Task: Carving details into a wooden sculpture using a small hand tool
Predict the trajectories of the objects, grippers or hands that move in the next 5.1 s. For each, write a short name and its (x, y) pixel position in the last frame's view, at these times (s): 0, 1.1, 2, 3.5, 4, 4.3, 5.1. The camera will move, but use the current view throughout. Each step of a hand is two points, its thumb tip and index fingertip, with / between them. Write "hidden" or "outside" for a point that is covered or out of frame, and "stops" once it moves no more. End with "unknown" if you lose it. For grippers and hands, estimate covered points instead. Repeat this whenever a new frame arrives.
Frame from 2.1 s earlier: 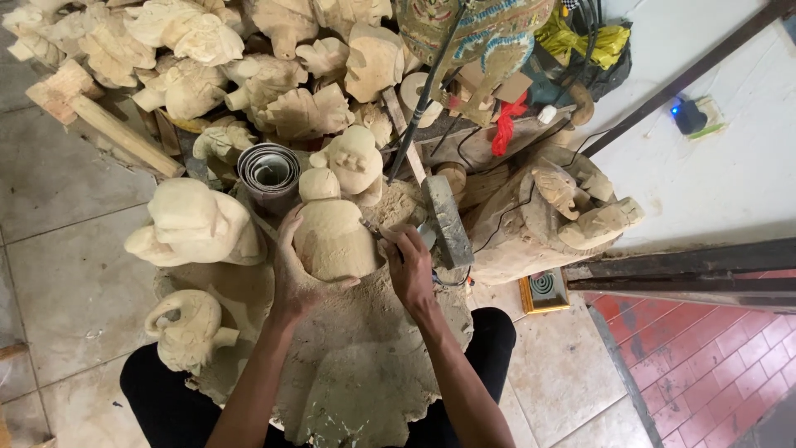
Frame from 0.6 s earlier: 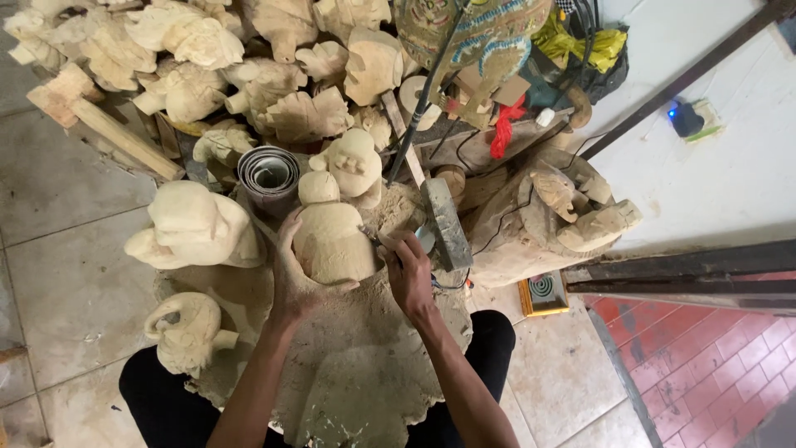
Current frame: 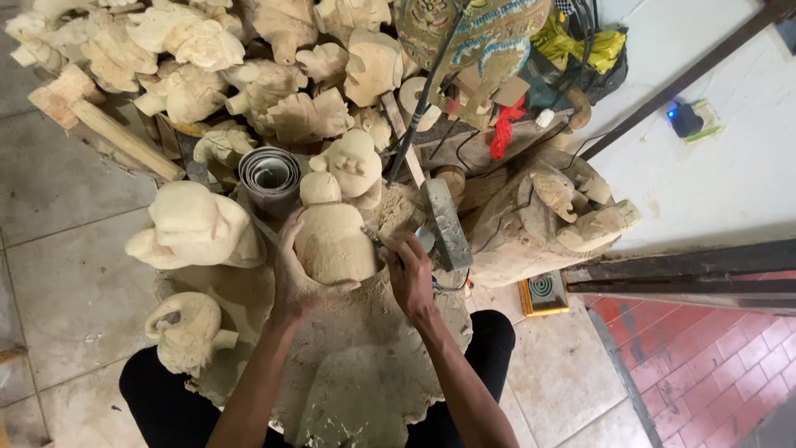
left hand: (360, 281)/(302, 217) (359, 286)/(300, 217) (361, 282)/(301, 217) (352, 277)/(301, 217) (361, 281)/(302, 218) (364, 281)/(310, 216) (365, 280)/(317, 210)

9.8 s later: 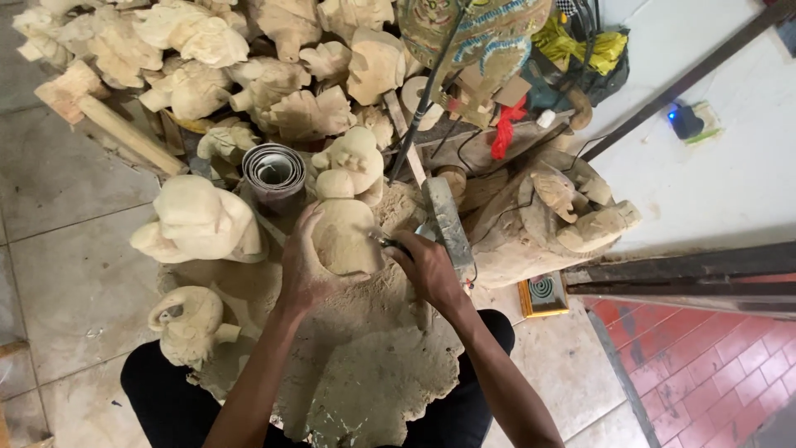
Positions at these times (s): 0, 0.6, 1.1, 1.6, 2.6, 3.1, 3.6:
small corded rotary carving tool: (396, 246) (386, 243) (379, 250) (380, 250) (382, 248) (380, 241) (380, 240)
right hand: (382, 248)/(385, 237) (382, 250)/(385, 240) (376, 252)/(376, 239) (379, 255)/(375, 252) (390, 256)/(381, 252) (387, 247)/(377, 244) (386, 248)/(375, 243)

